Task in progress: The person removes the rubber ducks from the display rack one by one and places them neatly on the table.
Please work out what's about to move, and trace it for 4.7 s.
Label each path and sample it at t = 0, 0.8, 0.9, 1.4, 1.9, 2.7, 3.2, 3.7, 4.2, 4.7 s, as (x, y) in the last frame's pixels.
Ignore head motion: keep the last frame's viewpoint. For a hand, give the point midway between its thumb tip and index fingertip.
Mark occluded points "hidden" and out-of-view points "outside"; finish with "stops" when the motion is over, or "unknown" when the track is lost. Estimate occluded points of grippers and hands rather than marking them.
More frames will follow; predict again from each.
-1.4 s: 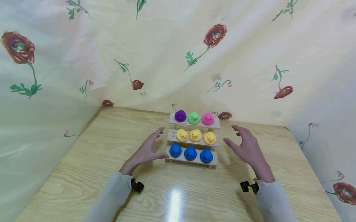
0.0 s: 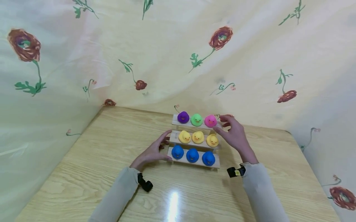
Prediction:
pink rubber duck: (210, 121) (210, 121) (210, 121) (210, 121) (210, 121) (212, 120) (221, 120) (227, 121) (232, 124) (232, 131)
right hand: (223, 122) (218, 120) (218, 121) (217, 120) (216, 121) (218, 119) (227, 119) (233, 120) (238, 123) (237, 130)

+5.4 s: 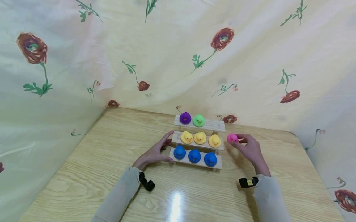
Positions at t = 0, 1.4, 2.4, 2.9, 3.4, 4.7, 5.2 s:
pink rubber duck: (233, 139) (229, 144) stops
right hand: (238, 138) (235, 144) (239, 139) (240, 128) (231, 122) (209, 119) (205, 119)

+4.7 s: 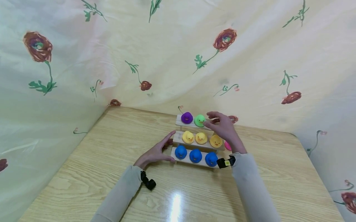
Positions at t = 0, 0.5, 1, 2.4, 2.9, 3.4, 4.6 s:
green rubber duck: (200, 121) (201, 120) (201, 120) (217, 120) (225, 123) (231, 126) (241, 138)
right hand: (211, 119) (207, 119) (207, 119) (225, 119) (232, 122) (239, 126) (248, 138)

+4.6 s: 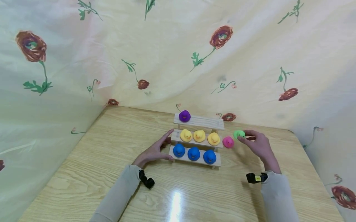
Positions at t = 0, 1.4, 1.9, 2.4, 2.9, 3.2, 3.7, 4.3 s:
green rubber duck: (239, 135) (240, 143) stops
right hand: (246, 135) (247, 144) (246, 144) (248, 140) (246, 132) (242, 127) (230, 121) (217, 115)

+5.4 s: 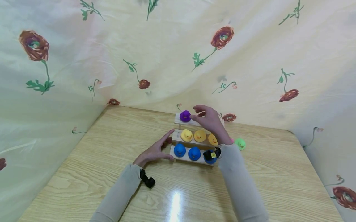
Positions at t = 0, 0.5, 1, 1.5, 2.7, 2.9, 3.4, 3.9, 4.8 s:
purple rubber duck: (185, 116) (185, 116) (185, 115) (185, 116) (205, 116) (210, 117) (218, 119) (227, 121) (245, 131)
right hand: (197, 113) (192, 114) (190, 115) (191, 116) (211, 117) (216, 118) (224, 119) (233, 120) (250, 131)

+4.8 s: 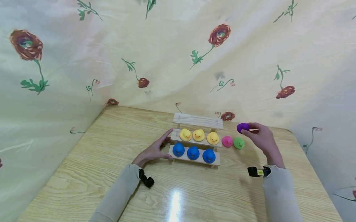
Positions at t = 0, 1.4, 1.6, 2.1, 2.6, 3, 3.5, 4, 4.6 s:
purple rubber duck: (243, 128) (252, 141) (252, 142) (251, 145) (250, 144) stops
right hand: (249, 127) (258, 141) (258, 142) (258, 145) (257, 144) (259, 142) (255, 134) (244, 131) (228, 133)

